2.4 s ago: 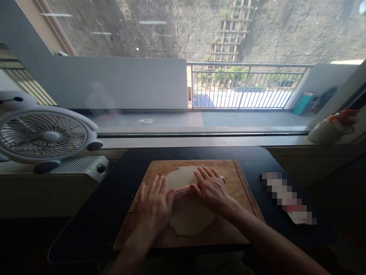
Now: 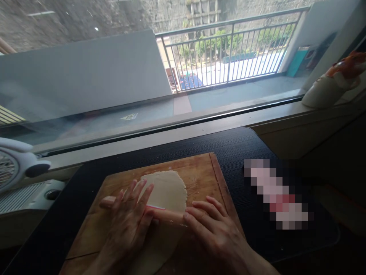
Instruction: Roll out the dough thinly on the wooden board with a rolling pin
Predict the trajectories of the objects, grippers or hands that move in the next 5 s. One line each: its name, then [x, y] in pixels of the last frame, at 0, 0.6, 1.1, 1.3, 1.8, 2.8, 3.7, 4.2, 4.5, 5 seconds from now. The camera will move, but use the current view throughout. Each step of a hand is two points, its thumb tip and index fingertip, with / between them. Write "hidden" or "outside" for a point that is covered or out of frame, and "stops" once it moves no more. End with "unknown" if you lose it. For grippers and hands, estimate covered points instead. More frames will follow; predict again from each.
wooden rolling pin with red and white label: [152, 212] [163, 198] [173, 173] [166, 193] [170, 176] [132, 222] [114, 271] [109, 256] outside [99, 252]
left hand: [149, 210]/[152, 186] [161, 188]/[162, 171] [178, 146]/[175, 141] [163, 175]/[165, 165] [177, 150]/[175, 145] [120, 263]/[116, 231] outside outside unknown
right hand: [197, 234]/[184, 217] [199, 217]/[188, 201] [210, 189]/[203, 176] [203, 211]/[194, 196] [208, 190]/[202, 178] [166, 196]/[163, 195] [128, 220]/[128, 197] [109, 195]/[120, 176] [173, 263]/[159, 227] [111, 207]/[121, 184]

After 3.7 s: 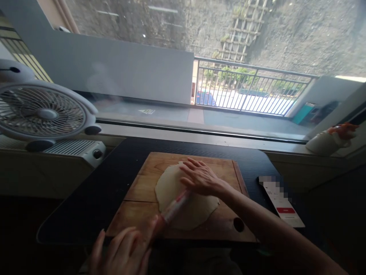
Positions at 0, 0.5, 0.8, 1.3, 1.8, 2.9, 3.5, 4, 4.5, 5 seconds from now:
wooden rolling pin with red and white label: [172, 210] [162, 203] [181, 226] [158, 196] [159, 188] [151, 200] [149, 202] [152, 211] [219, 193] [217, 191]
left hand: [144, 251]/[157, 224] [133, 249]/[138, 221] unknown
right hand: [182, 181]/[179, 168] [166, 162]/[169, 153] [212, 217]/[204, 192] [170, 169]/[172, 158] [181, 155]/[183, 147] [175, 176]/[176, 166] [173, 174]/[176, 165] [188, 216]/[177, 198] [239, 223]/[232, 202] [240, 213]/[234, 196]

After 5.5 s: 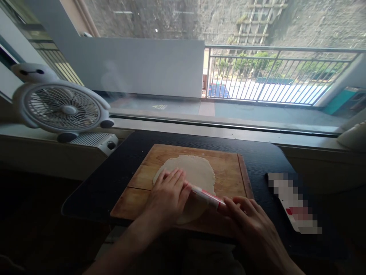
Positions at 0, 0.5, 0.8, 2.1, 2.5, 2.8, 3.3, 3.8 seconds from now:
wooden rolling pin with red and white label: [203, 196] [191, 203] [206, 189] [199, 197] [192, 200] [188, 165] [164, 170] [165, 175]
left hand: [188, 190]/[187, 175] [183, 202]/[183, 180] [206, 168]/[197, 158] [192, 180]/[187, 163] [182, 208]/[179, 182] [178, 155]/[173, 147] [155, 184]/[155, 172] [151, 191]/[154, 178]
right hand: [232, 217]/[224, 199] [231, 234]/[220, 210] [234, 219]/[225, 200] [228, 221]/[219, 201] [227, 207]/[219, 189] [201, 159]/[199, 157] [157, 153]/[160, 145] [166, 163]/[166, 155]

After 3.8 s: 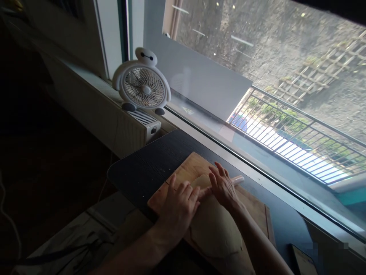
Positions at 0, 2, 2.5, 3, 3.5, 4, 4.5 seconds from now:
wooden rolling pin with red and white label: [209, 191] [176, 210] [172, 193] [177, 207] [180, 220] [181, 208] [178, 184]
left hand: [196, 201]/[201, 189] [143, 230]/[154, 210] [144, 212]/[149, 195] unknown
right hand: [213, 180]/[210, 171] [205, 188]/[201, 174] [194, 157]/[197, 150] [198, 176]/[198, 164] [216, 217]/[216, 193] [214, 207]/[212, 187] [206, 165]/[207, 159]

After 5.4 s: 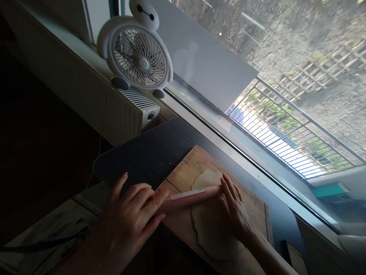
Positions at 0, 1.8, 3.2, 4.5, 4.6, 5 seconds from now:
wooden rolling pin with red and white label: [183, 199] [180, 242] [249, 245] [249, 227] [249, 226] [241, 218]
flat sheet of pale dough: [215, 215] [215, 215] [215, 215] [208, 207] [209, 204] [214, 194]
left hand: [157, 209]/[170, 192] [140, 257]/[168, 233] [231, 219]/[231, 197] [229, 183]/[221, 181] unknown
right hand: [219, 196]/[220, 177] [212, 215]/[206, 195] outside/[277, 270] [276, 269]/[271, 254] [274, 268]/[269, 254] [268, 254]/[264, 243]

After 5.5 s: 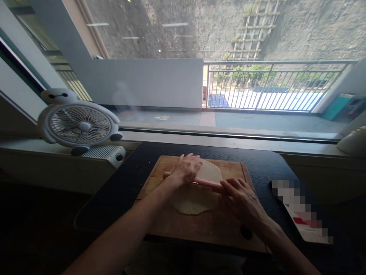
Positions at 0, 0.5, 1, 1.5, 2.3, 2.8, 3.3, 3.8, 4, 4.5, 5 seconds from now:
wooden rolling pin with red and white label: [201, 183] [203, 182] [200, 192] [199, 195] [202, 191] [199, 201] [205, 185] [204, 179] [202, 192] [205, 180] [206, 183]
left hand: [200, 161]/[199, 157] [201, 160]/[196, 151] [192, 177]/[188, 165] [190, 181]/[187, 167] [193, 173]/[188, 162] [187, 190]/[184, 173] [200, 164]/[194, 156] [204, 158]/[196, 151] [197, 179]/[193, 165] [205, 158]/[198, 152] [204, 164]/[199, 155]
right hand: [225, 195]/[219, 185] [228, 187]/[225, 183] [223, 214]/[219, 192] [224, 221]/[220, 196] [231, 199]/[226, 188] [232, 211]/[225, 200] [231, 195]/[225, 183] [231, 180]/[227, 175] [230, 205]/[224, 189] [230, 180]/[227, 175] [232, 185]/[228, 182]

